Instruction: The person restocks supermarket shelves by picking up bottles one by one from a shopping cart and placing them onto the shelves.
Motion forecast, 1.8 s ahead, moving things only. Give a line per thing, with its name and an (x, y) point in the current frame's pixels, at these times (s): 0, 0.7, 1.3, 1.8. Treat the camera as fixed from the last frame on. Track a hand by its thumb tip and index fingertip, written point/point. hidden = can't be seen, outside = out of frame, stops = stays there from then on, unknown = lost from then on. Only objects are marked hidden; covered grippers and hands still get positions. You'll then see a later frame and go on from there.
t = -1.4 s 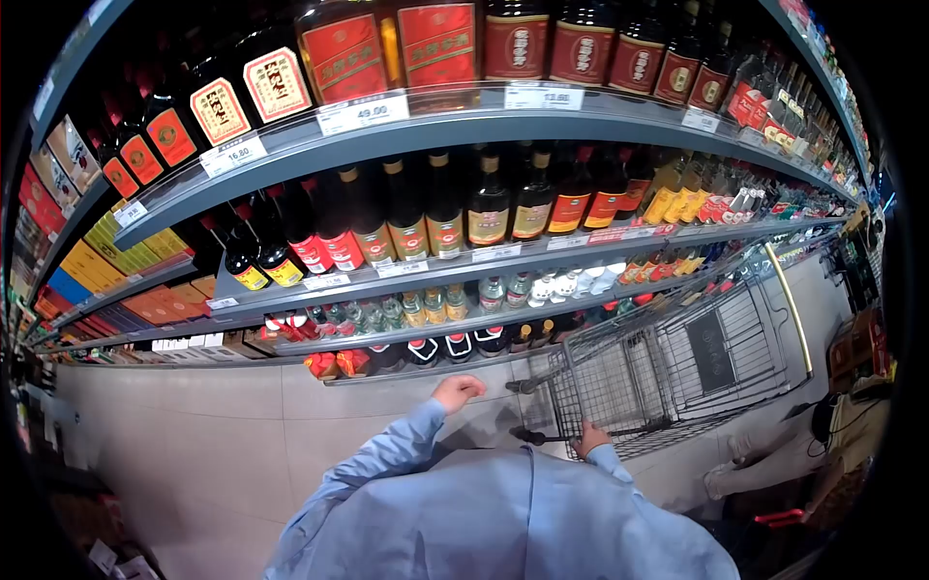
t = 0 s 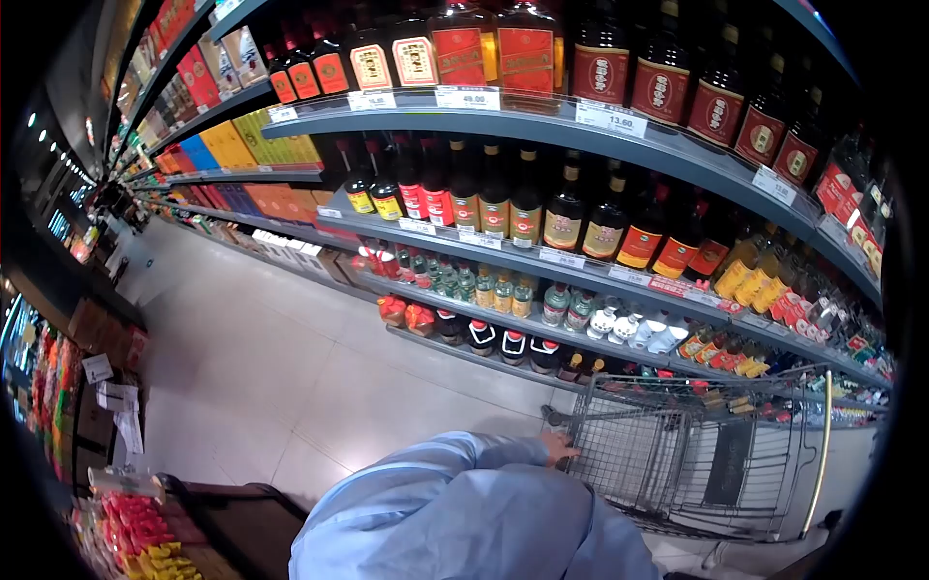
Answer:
metal wire shopping cart: (690, 452) (692, 461) (687, 453) (661, 445)
left hand: (556, 460)/(578, 453) (577, 404)/(586, 372) (574, 442)/(587, 433) (542, 435)/(547, 431)
right hand: (604, 479)/(612, 472) (617, 502)/(627, 497) (588, 476)/(599, 473) (575, 491)/(589, 493)

